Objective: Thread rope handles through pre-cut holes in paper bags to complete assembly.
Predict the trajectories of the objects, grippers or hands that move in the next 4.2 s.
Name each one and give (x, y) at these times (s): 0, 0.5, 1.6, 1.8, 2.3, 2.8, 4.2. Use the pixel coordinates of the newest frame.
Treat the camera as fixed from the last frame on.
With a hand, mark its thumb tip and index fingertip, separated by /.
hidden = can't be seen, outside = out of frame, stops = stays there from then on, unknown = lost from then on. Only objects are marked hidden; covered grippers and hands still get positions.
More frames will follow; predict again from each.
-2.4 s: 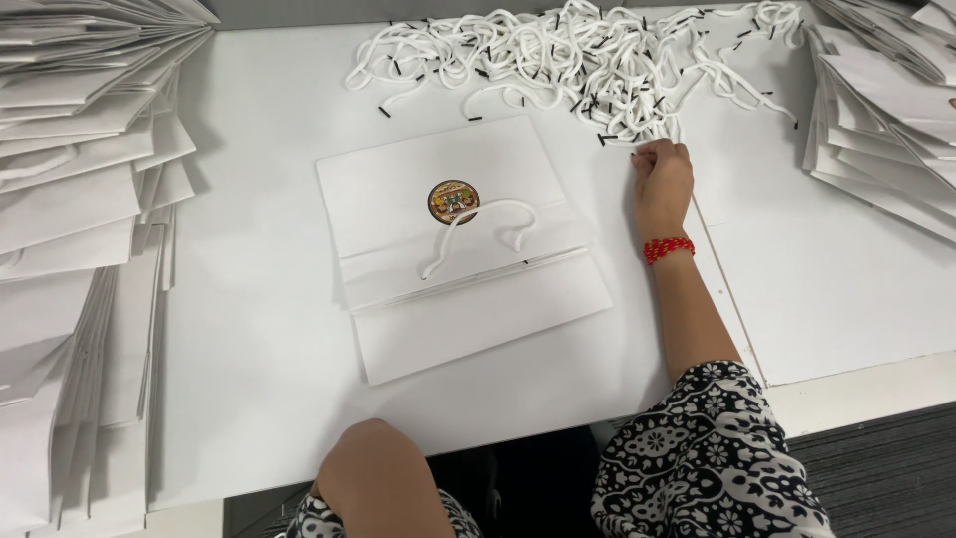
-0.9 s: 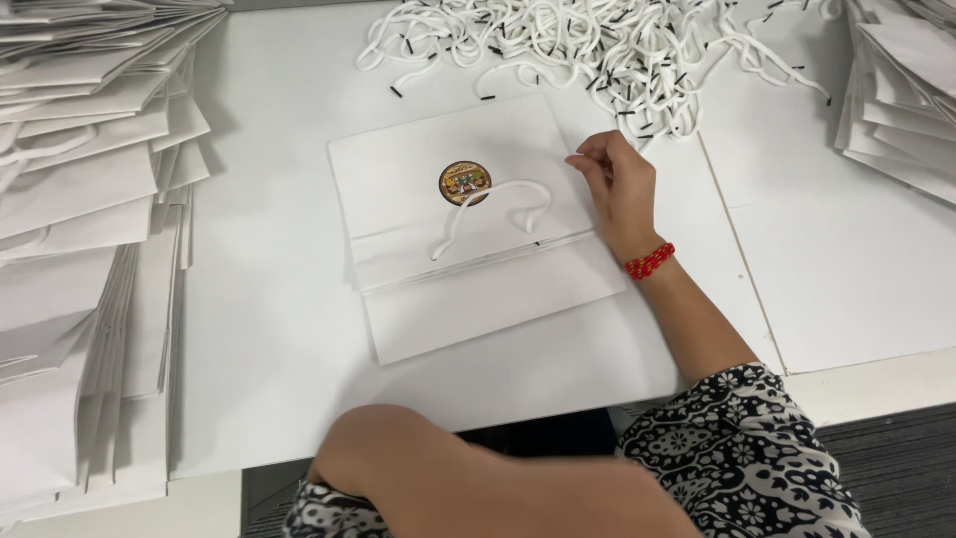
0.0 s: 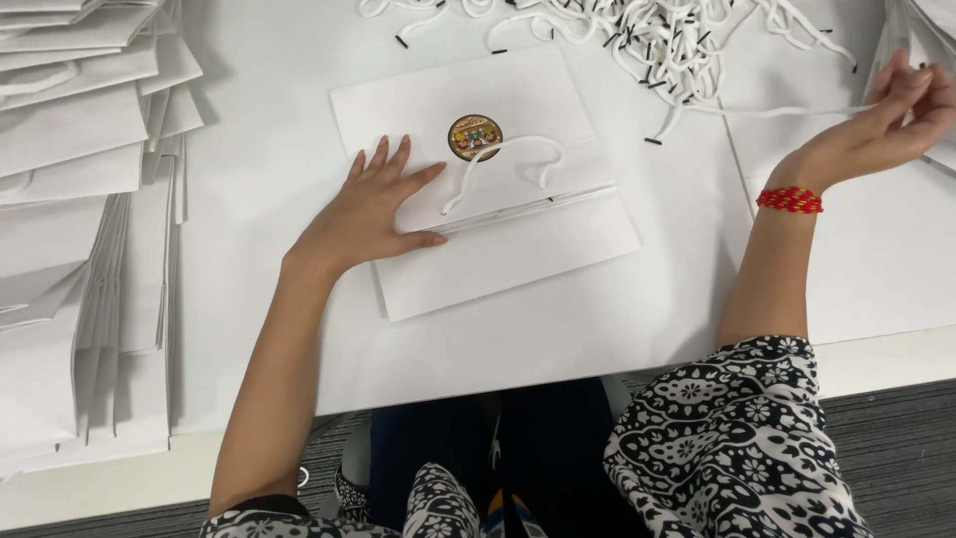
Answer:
white paper bag with round logo: (482, 182) (471, 174) (471, 193) (470, 195) (458, 192) stops
white rope handle with black tips: (769, 112) (687, 104) (627, 207) (614, 231) (529, 297) (531, 304) (527, 306)
left hand: (445, 247)/(441, 164) (422, 178)/(420, 174) (400, 158)/(407, 163) (400, 164)/(404, 166) (411, 189)/(420, 193) (409, 182)/(424, 173) (425, 219)/(441, 204)
right hand: (928, 80)/(925, 67) (729, 53)/(740, 62) outside (583, 111)/(575, 102) (463, 220)/(459, 216) (461, 233)/(462, 232) (451, 235)/(460, 239)

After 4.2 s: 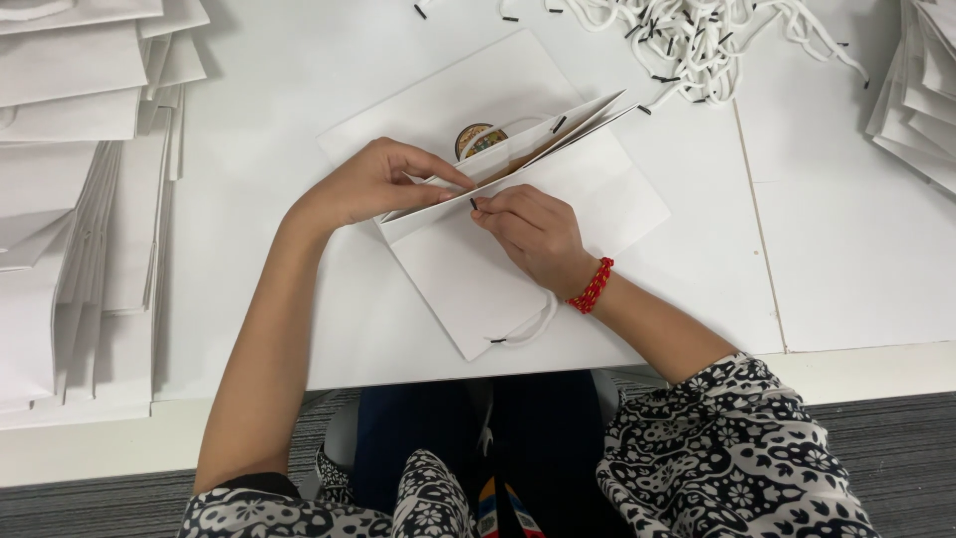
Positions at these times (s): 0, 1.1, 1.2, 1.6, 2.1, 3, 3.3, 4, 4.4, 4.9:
white rope handle with black tips: (550, 296) (547, 290) (546, 290) (548, 288) (542, 282) (541, 313) (541, 313) (517, 239) stops
left hand: (451, 200)/(467, 187) (452, 208)/(474, 187) (453, 208)/(477, 184) (447, 205)/(477, 181) (446, 202)/(474, 181) (446, 196)/(468, 178) (432, 181)/(456, 160) (434, 179)/(454, 167) stops
right hand: (477, 218)/(487, 224) (480, 217)/(486, 206) (480, 218)/(481, 200) (477, 225)/(483, 210) (491, 218)/(490, 207) (484, 269)/(495, 245) (489, 371)/(488, 319) (519, 336)/(521, 326) (515, 347)/(520, 340) (502, 337)/(510, 327)

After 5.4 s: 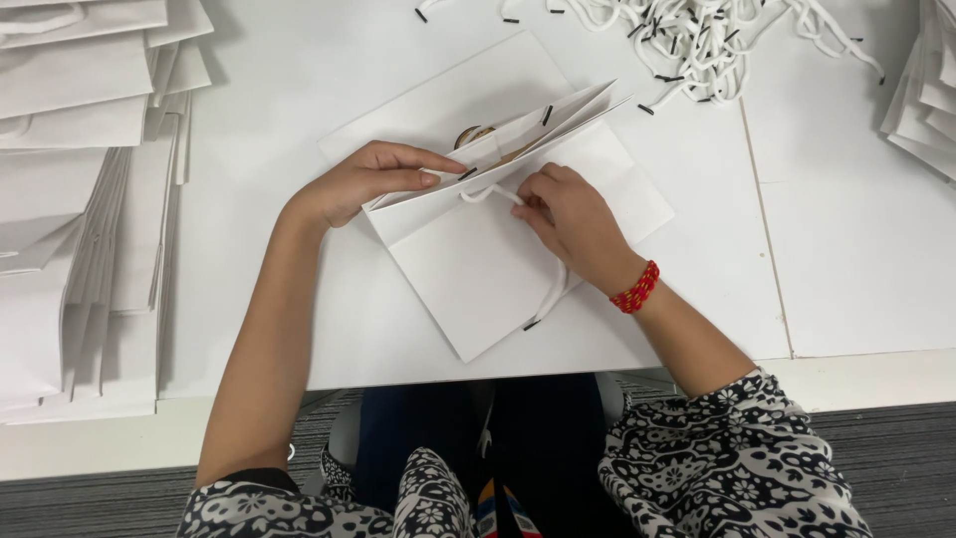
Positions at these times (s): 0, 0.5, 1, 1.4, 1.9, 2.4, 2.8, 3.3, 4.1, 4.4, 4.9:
white rope handle with black tips: (560, 262) (584, 228) (594, 150) (577, 145) (572, 151) (551, 177) (550, 185) (577, 176) (587, 184) (554, 182) (545, 190)
left hand: (436, 184)/(458, 170) (438, 182)/(458, 172) (440, 181)/(459, 170) (440, 180)/(461, 172) (439, 181)/(460, 173) (439, 184)/(459, 174) (437, 199)/(461, 179) (541, 206)/(526, 136) (554, 174)/(558, 123) (514, 129)/(539, 83) (492, 130)/(520, 124)
right hand: (513, 216)/(524, 196) (612, 265)/(603, 274) (721, 78)/(699, 94) (687, 93)/(678, 73) (676, 85)/(654, 77) (603, 123)/(585, 129) (591, 133)/(577, 140) (602, 132)/(581, 152) (643, 118)/(642, 113) (624, 118)/(623, 121) (562, 153)/(558, 144)

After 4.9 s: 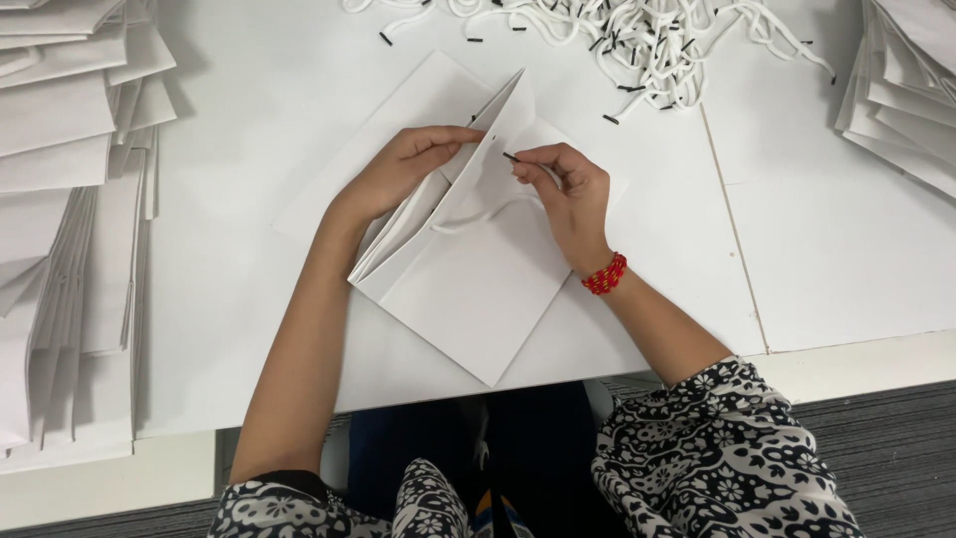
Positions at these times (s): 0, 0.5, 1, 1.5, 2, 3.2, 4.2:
white rope handle with black tips: (511, 202) (516, 218) (520, 222) stops
left hand: (455, 147)/(483, 139) (467, 162)/(498, 149) (468, 168)/(501, 154) (469, 168)/(501, 156) (468, 169)/(501, 155) (480, 174)/(508, 158) (486, 177)/(511, 160)

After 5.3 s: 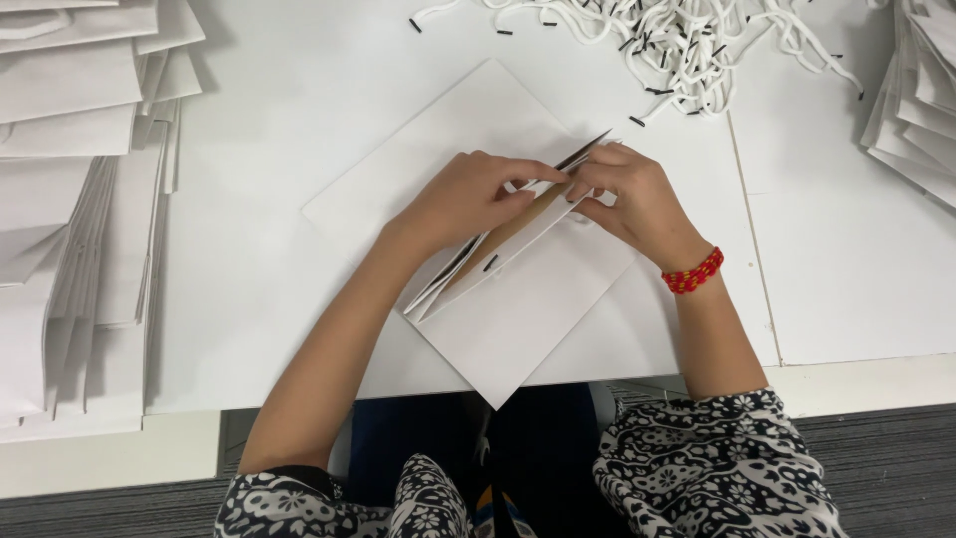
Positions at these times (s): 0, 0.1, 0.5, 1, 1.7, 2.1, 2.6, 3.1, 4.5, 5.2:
white rope handle with black tips: (577, 218) (577, 221) (582, 225) (580, 231) (578, 238) (578, 237) (584, 257) (590, 309) (530, 391) (520, 276)
left hand: (527, 200)/(558, 185) (532, 203)/(555, 200) (535, 217)/(549, 221) (535, 234)/(533, 234) (536, 233)/(533, 235) (536, 231)/(529, 236) (537, 230)/(532, 237) (536, 213)/(556, 220) (544, 227)/(583, 203) (448, 161)/(467, 89)
right hand: (574, 209)/(575, 197) (573, 218)/(578, 201) (591, 208)/(587, 197) (573, 234)/(565, 223) (578, 221)/(575, 212) (582, 215)/(580, 209) (590, 272)/(600, 267) (616, 342)/(593, 308) (543, 399)/(538, 388) (550, 242)/(532, 207)

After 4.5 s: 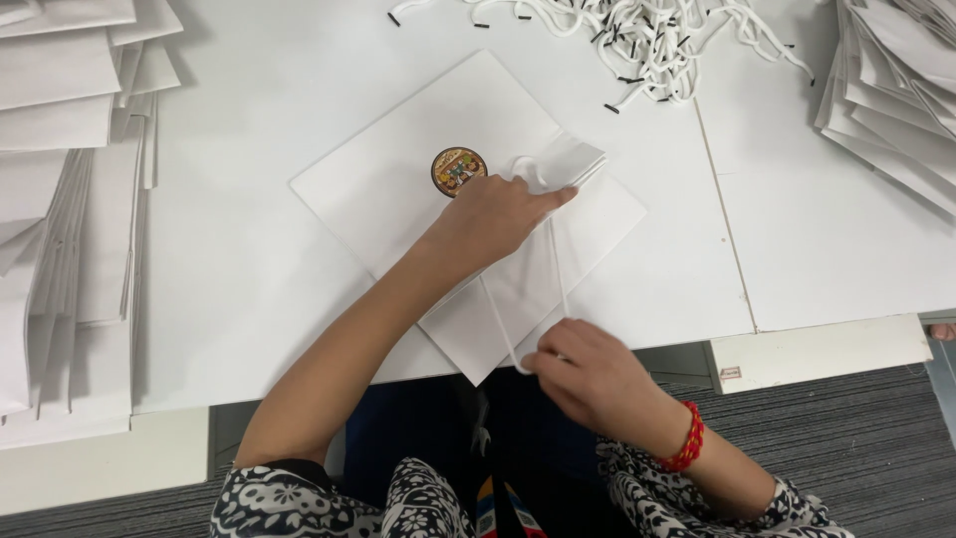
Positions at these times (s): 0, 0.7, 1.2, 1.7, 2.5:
white paper bag with round logo: (469, 215) (469, 218) (474, 221) (490, 237) (491, 275)
white rope handle with black tips: (527, 368) (511, 259) (596, 338) (529, 391) (499, 427)
left hand: (531, 211)/(568, 187) (433, 153)/(450, 81) (443, 150)/(460, 100) (470, 364)/(458, 301) (413, 371)/(401, 338)
right hand: (540, 375)/(534, 364) (538, 225)/(520, 191) (580, 351)/(600, 344) (526, 407)/(534, 380) (510, 412)/(501, 401)

